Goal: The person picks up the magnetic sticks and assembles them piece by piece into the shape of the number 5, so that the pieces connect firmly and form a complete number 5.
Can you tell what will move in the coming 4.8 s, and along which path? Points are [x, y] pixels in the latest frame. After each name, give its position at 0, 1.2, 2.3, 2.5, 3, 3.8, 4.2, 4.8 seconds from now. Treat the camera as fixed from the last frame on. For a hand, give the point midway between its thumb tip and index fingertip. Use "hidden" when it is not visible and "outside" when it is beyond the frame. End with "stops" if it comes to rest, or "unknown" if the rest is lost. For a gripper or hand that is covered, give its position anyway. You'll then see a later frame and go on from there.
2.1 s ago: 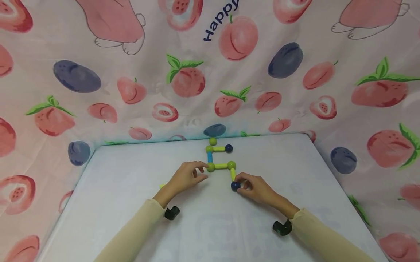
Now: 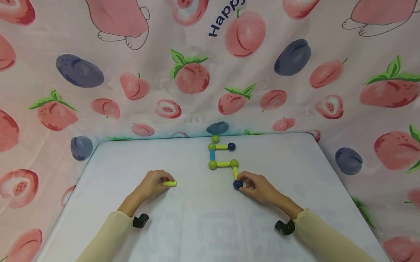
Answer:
yellow-green magnetic stick: [169, 183] [190, 182] [220, 183] [223, 184] [226, 184] stops
left hand: [173, 184] [193, 182] [224, 184] [227, 184] [230, 184] [231, 182] [226, 168] [222, 143]

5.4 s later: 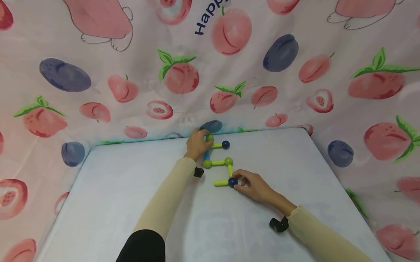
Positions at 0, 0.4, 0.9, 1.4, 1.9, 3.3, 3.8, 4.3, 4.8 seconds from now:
green magnetic ball: [210, 138] [210, 137] [209, 138] [210, 136] [209, 138] [199, 174] [205, 182] [206, 183] [209, 184]
left hand: [212, 138] [213, 137] [212, 137] [213, 136] [212, 138] [202, 174] [207, 182] [209, 183] [212, 184]

